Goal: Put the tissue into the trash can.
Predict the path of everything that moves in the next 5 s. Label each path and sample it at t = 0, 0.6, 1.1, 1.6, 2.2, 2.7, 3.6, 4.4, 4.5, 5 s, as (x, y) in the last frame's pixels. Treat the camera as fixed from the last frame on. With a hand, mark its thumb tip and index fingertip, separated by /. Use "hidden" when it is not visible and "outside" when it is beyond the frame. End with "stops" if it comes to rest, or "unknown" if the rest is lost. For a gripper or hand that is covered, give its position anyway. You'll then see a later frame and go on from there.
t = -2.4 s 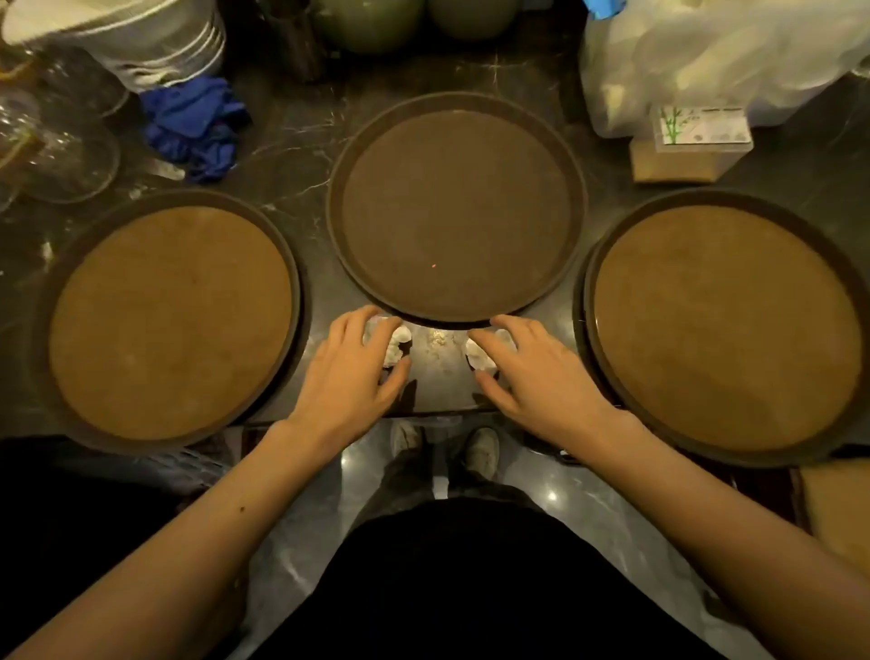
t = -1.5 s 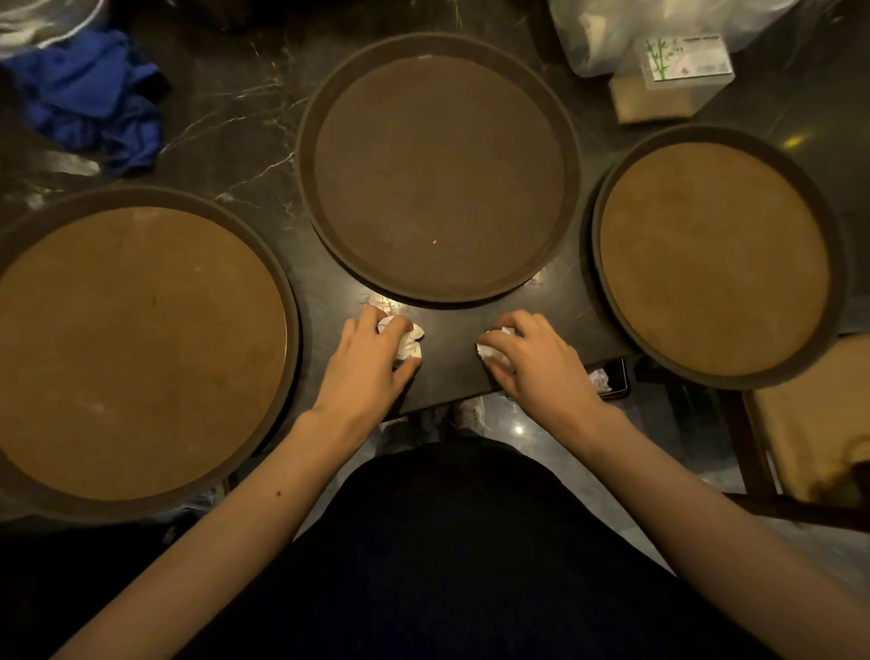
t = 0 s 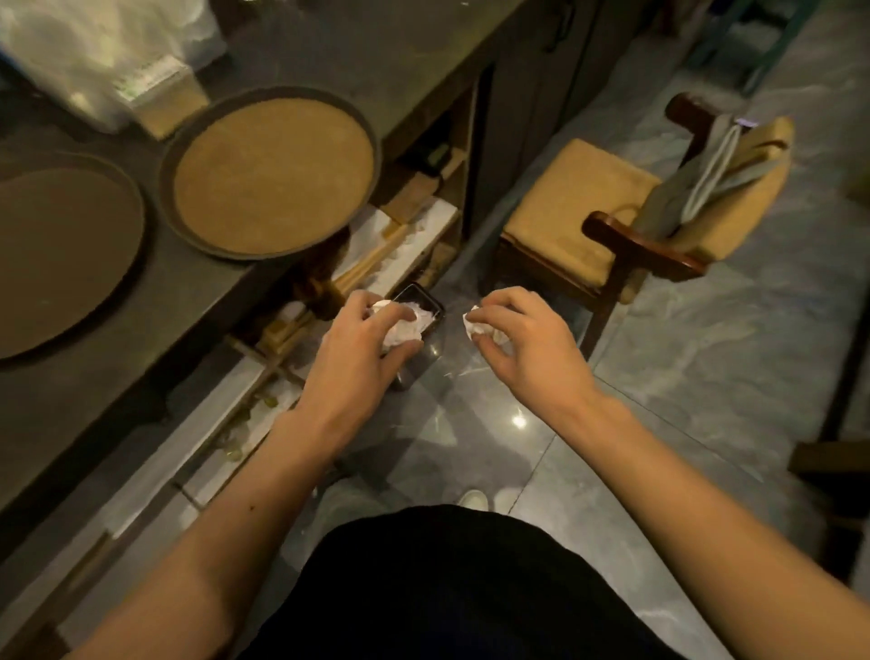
crumpled white tissue: (402, 324) (495, 269) (462, 252) (491, 263) (432, 310) (407, 323) (403, 329) hidden hidden hidden
crumpled white tissue: (481, 327) (582, 268) (528, 236) (529, 234) (459, 287) (429, 308) (421, 314) hidden hidden hidden
left hand: (421, 345)/(416, 313) (512, 282)/(506, 258) (479, 260)/(470, 242) (507, 265)/(491, 257) (445, 311)/(433, 305) (417, 320)/(407, 320) (411, 332)/(397, 324) (440, 312)/(426, 307) (449, 308)/(434, 303) (444, 253)/(411, 241)
right hand: (478, 338)/(471, 318) (576, 278)/(570, 258) (524, 242)/(514, 228) (531, 240)/(519, 233) (461, 289)/(452, 285) (426, 309)/(419, 303) (423, 320)/(415, 304) (457, 300)/(447, 289) (462, 298)/(450, 284) (458, 232)/(434, 198)

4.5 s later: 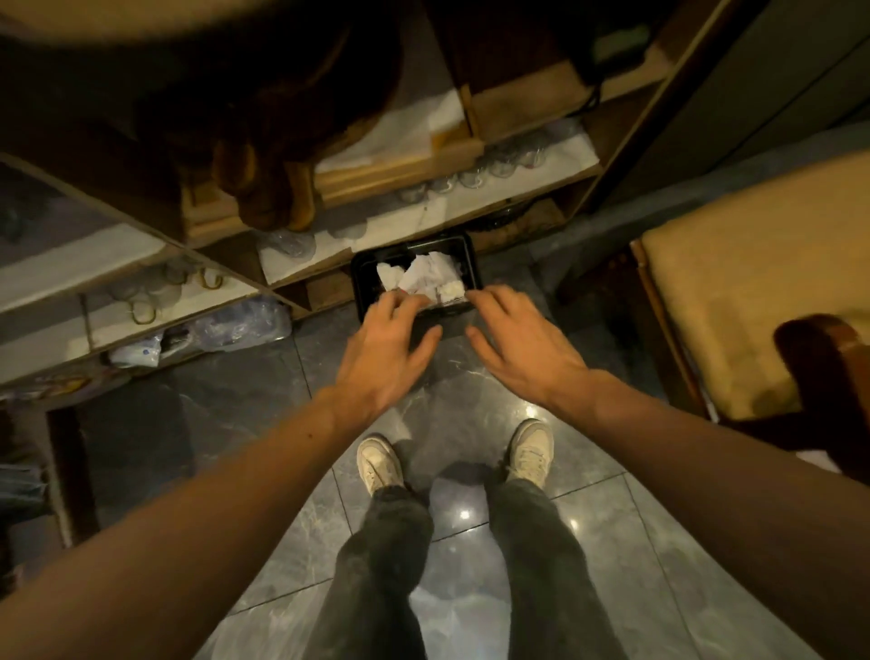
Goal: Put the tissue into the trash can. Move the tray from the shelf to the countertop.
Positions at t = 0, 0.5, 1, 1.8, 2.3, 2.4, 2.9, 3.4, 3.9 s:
round tray with tan liner: (122, 16) (122, 16) (122, 16) (122, 16) (122, 16) (122, 16) outside outside outside
left hand: (438, 330)/(426, 303) (242, 304)/(230, 182) unknown
right hand: (470, 328)/(470, 290) (380, 246)/(380, 56) unknown

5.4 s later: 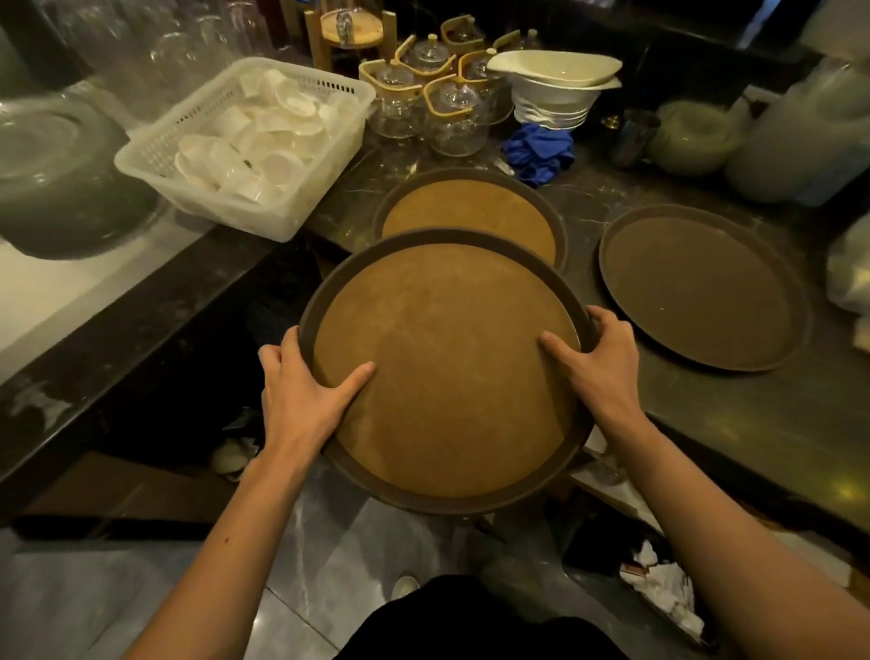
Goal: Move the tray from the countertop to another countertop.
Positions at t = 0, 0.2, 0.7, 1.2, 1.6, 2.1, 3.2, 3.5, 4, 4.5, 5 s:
round tray with tan liner: (447, 370) (466, 321) (480, 259) (466, 246) (466, 250) (466, 251) (466, 247) (465, 246) (463, 247) (507, 232) (662, 275)
left hand: (378, 358)/(301, 317) (407, 300)/(336, 266) (424, 230)/(372, 208) (419, 216)/(382, 192) (419, 221)/(383, 198) (410, 219)/(382, 203) (383, 215)/(375, 208) (385, 212)/(377, 206) (399, 198)/(383, 202) (444, 173)/(425, 169) (586, 206)/(578, 204)
right hand: (543, 328)/(585, 301) (555, 284)/(593, 264) (554, 236)/(585, 226) (538, 234)/(576, 233) (538, 235)/(574, 233) (545, 235)/(570, 233) (556, 244)/(574, 230) (557, 244)/(576, 229) (548, 245)/(574, 234) (600, 241)/(631, 232) (781, 288)/(806, 285)

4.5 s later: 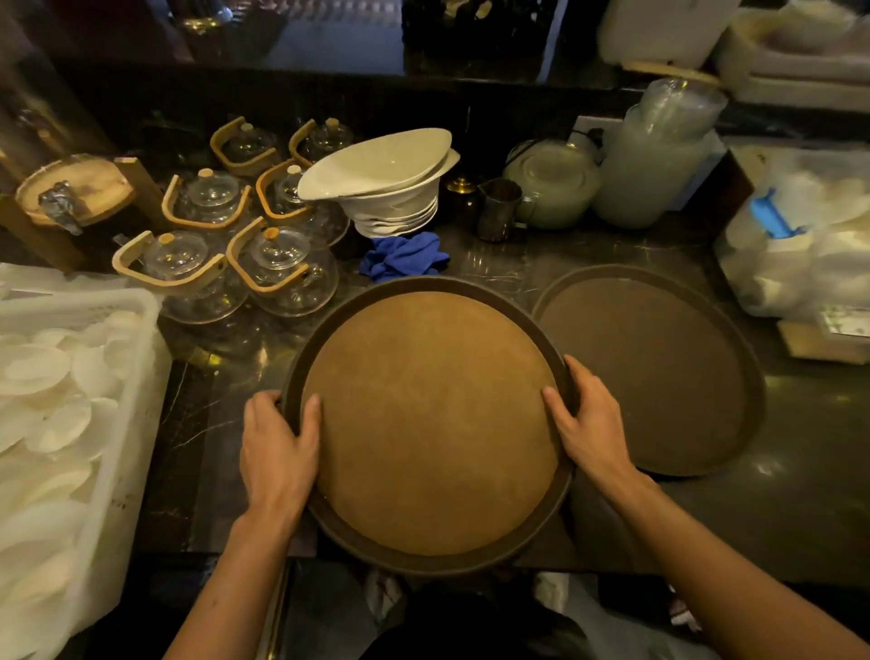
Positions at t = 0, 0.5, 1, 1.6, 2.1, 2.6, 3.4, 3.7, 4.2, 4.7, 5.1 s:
round tray with tan liner: (432, 423) (631, 395) (657, 383) (651, 372) (654, 370) (650, 371) (643, 371) (643, 371) (643, 389) (673, 426) (719, 466)
left hand: (316, 396)/(285, 393) (515, 363)/(501, 357) (548, 342)/(545, 343) (548, 338)/(537, 338) (587, 333)/(570, 307) (564, 337)/(523, 314) (550, 331)/(524, 329) (541, 333)/(525, 351) (546, 350)/(524, 369) (553, 382)/(540, 401) (562, 407)/(551, 431)
right hand: (545, 388)/(568, 354) (741, 362)/(754, 341) (766, 362)/(771, 345) (762, 350)/(762, 337) (758, 350)/(761, 336) (752, 354)/(766, 340) (751, 354)/(751, 364) (757, 354)/(754, 371) (764, 374)/(760, 392) (805, 403)/(795, 419) outside

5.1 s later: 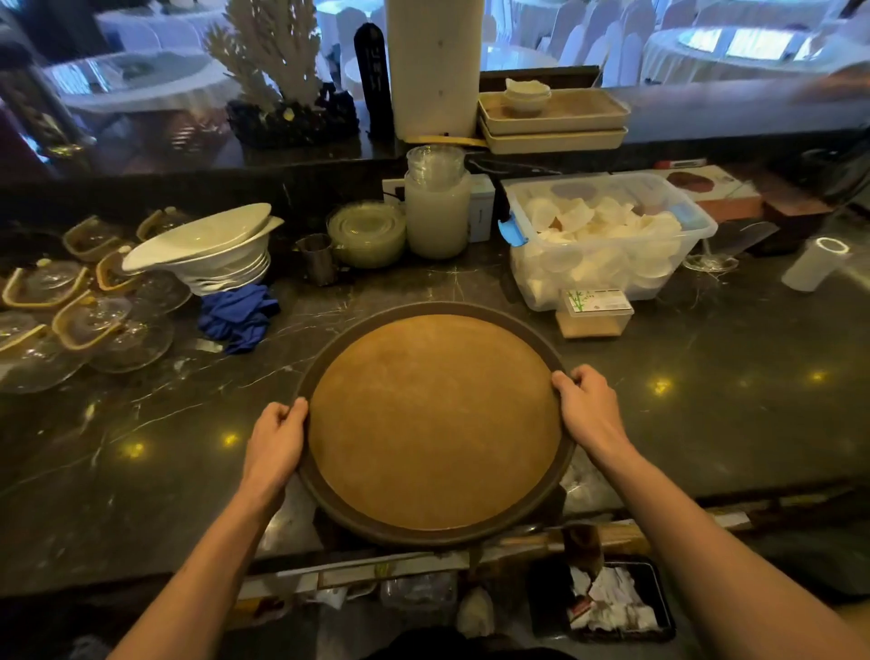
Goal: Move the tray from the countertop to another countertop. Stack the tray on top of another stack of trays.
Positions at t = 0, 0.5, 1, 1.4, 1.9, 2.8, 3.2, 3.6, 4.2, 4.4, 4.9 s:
round tray with tan liner: (435, 422) (287, 529) outside hidden hidden hidden hidden hidden hidden hidden hidden
left hand: (297, 395)/(303, 420) (22, 530)/(46, 569) unknown
right hand: (556, 369)/(556, 388) (471, 403)/(470, 423) (203, 475)/(224, 490) outside unknown

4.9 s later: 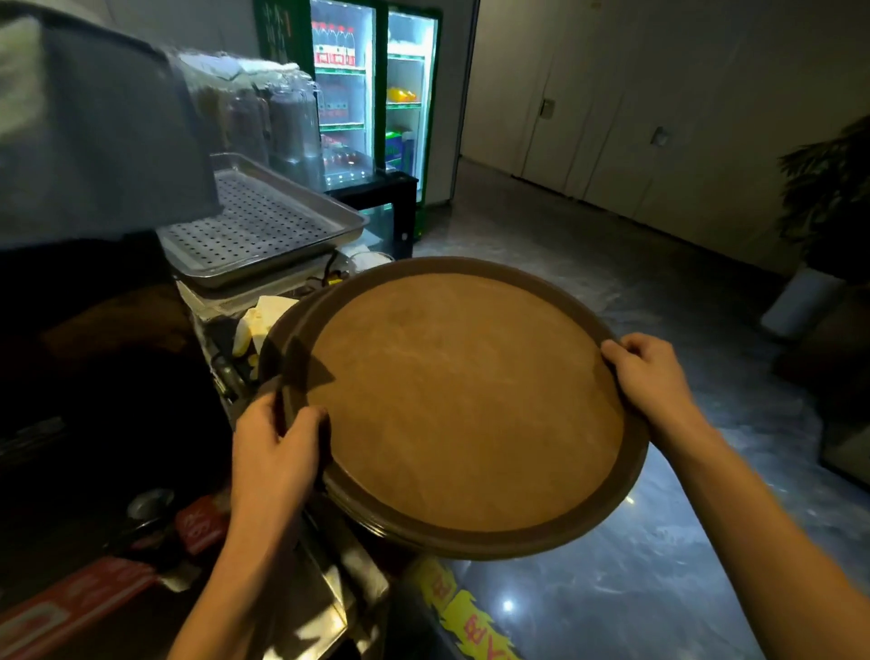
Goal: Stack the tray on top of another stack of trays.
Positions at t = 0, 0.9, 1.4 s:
round tray with tan liner: (464, 404) (424, 370) (422, 371)
left hand: (318, 403)/(325, 390) (310, 391)/(311, 421) (302, 397)/(298, 414)
right hand: (603, 339)/(600, 360) (512, 300)/(518, 323) (519, 306)/(514, 322)

